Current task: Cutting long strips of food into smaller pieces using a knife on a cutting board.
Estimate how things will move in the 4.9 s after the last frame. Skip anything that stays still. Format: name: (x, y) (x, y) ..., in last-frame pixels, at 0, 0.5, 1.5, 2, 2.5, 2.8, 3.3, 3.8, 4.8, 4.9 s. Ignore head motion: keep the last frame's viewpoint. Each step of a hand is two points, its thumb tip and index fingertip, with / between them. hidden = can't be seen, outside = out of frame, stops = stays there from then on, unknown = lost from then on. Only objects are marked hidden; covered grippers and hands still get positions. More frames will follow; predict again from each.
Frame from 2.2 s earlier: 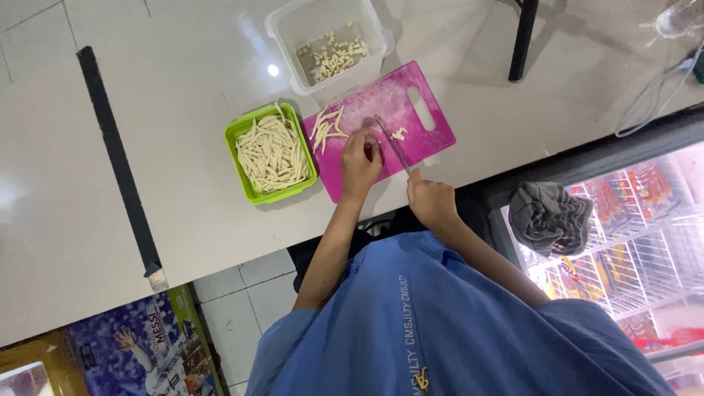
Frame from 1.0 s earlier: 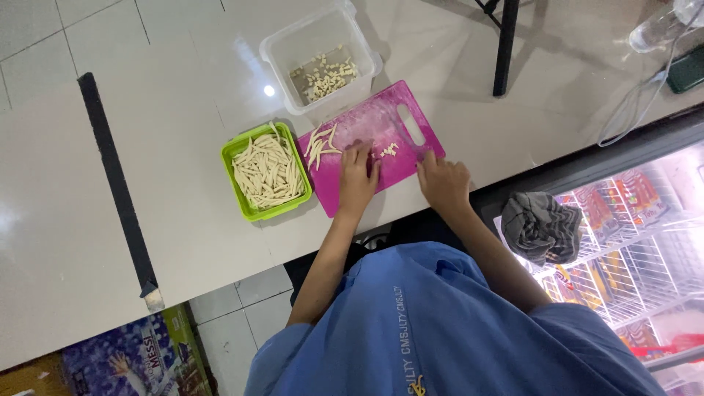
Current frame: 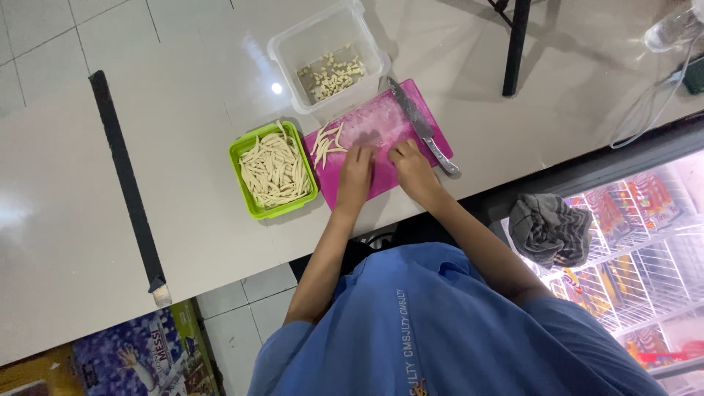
left hand: (369, 162)/(372, 150) (321, 84)/(321, 78) (400, 169)/(395, 143) (392, 164)/(388, 155) (387, 159)/(383, 156) (382, 155)/(383, 153) (340, 107)/(341, 103) (327, 94)/(329, 75) (378, 156)/(378, 150) (364, 133)/(360, 123)
right hand: (399, 165)/(388, 158) (395, 160)/(389, 156) (367, 56)/(355, 45) (397, 145)/(390, 138) (390, 161)/(390, 155) (387, 161)/(382, 147) (378, 106)/(379, 105) (377, 70)/(368, 57) (394, 163)/(392, 158) (395, 161)/(392, 156)

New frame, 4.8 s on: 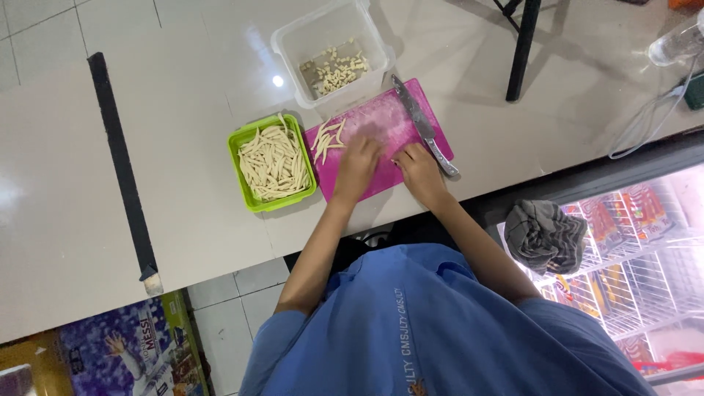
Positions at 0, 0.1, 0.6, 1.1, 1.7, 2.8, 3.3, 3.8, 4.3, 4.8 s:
kitchen knife: (426, 129) (426, 129) (426, 129) (426, 129) (418, 133) (411, 175) (407, 169) (409, 184) stops
left hand: (381, 156)/(382, 150) (369, 132)/(366, 122) (340, 83)/(338, 79) (329, 87)/(330, 80) (344, 137)/(339, 134) (384, 161)/(389, 150) (385, 161)/(390, 150) (384, 161)/(387, 152) stops
right hand: (398, 164)/(395, 159) (399, 162)/(396, 156) (391, 89)/(391, 85) (381, 69)/(373, 61) (424, 162)/(433, 149) (420, 205)/(432, 205) (417, 195)/(427, 194) (418, 210)/(429, 205) (415, 205)/(426, 205) (415, 212)/(426, 215)

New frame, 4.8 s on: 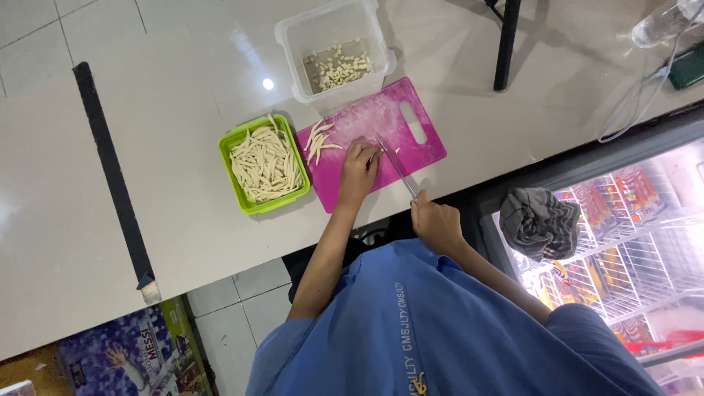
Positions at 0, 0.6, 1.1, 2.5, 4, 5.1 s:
kitchen knife: (401, 174) (397, 171) (399, 178) (393, 173) (389, 170) (380, 175)
left hand: (378, 155)/(378, 150) (376, 155)/(376, 150) (375, 158)/(375, 154) (372, 160)/(371, 155) (371, 157)/(369, 154) (356, 150)/(352, 145)
right hand: (411, 204)/(422, 207) (405, 199)/(416, 197) (410, 206)/(420, 204) (403, 200)/(413, 193) (396, 193)/(406, 191) (398, 153)/(399, 142)

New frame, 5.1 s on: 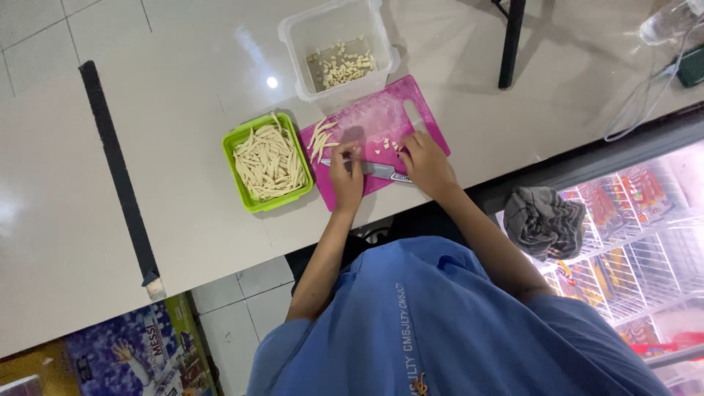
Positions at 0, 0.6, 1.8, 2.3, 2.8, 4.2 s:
left hand: (359, 150)/(354, 145) (325, 74)/(327, 56) (394, 154)/(389, 141) (383, 143)/(381, 138) (360, 127)/(362, 130) (335, 144)/(337, 131)
right hand: (400, 154)/(402, 143) (399, 154)/(398, 152) (364, 24)/(357, 23) (376, 53)/(366, 50) (395, 154)/(395, 147) (382, 159)/(380, 153)

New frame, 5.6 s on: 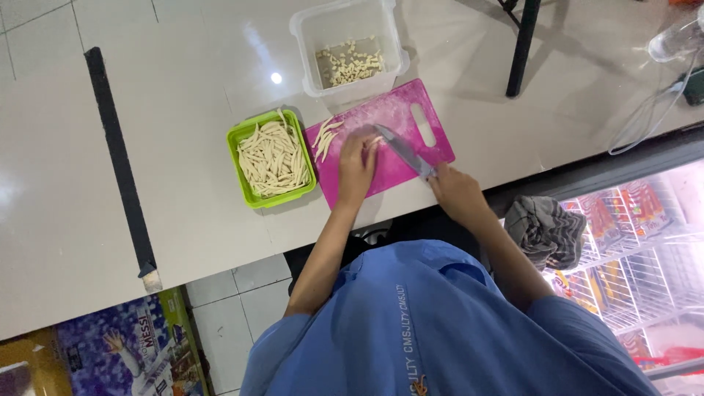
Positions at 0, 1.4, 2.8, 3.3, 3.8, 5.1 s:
kitchen knife: (416, 162) (405, 167) (404, 164) (399, 172) stops
left hand: (374, 144)/(371, 137) (381, 152)/(380, 147) (378, 155)/(379, 150) (377, 155)/(378, 152) (377, 157)/(377, 150) (377, 156)/(373, 155)
right hand: (430, 178)/(438, 171) (416, 199)/(428, 198) (415, 197)/(426, 197) (411, 203)/(422, 203) (409, 203)/(421, 198) (415, 207)/(427, 196)

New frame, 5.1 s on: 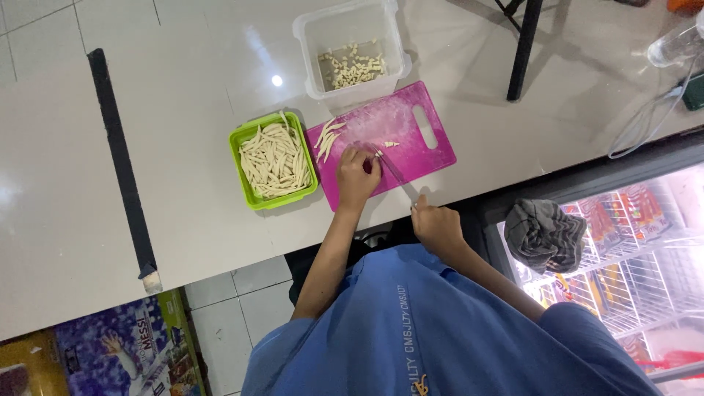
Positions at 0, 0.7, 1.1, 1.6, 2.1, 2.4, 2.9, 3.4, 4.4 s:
kitchen knife: (399, 178) (397, 182) (402, 174) (402, 175) (401, 163) (420, 151) (421, 135) stops
small bunch of pale food strips: (377, 154) (376, 154) (380, 149) (386, 143) (391, 141) (391, 141) (391, 141) (387, 144) (380, 150)
left hand: (374, 159)/(370, 159) (373, 160)/(371, 157) (372, 157)/(369, 156) (377, 151)/(372, 150) (379, 153)/(373, 152) (369, 148)/(366, 146) (367, 150)/(366, 144) (364, 156)/(371, 148) (380, 151)/(378, 136)
right hand: (413, 210)/(424, 199) (406, 209)/(418, 208) (413, 204)/(424, 204) (412, 204)/(423, 193) (413, 197)/(423, 198) (424, 173)/(439, 169) (396, 148)/(395, 134) (391, 151)/(384, 142) (390, 154)/(388, 149)

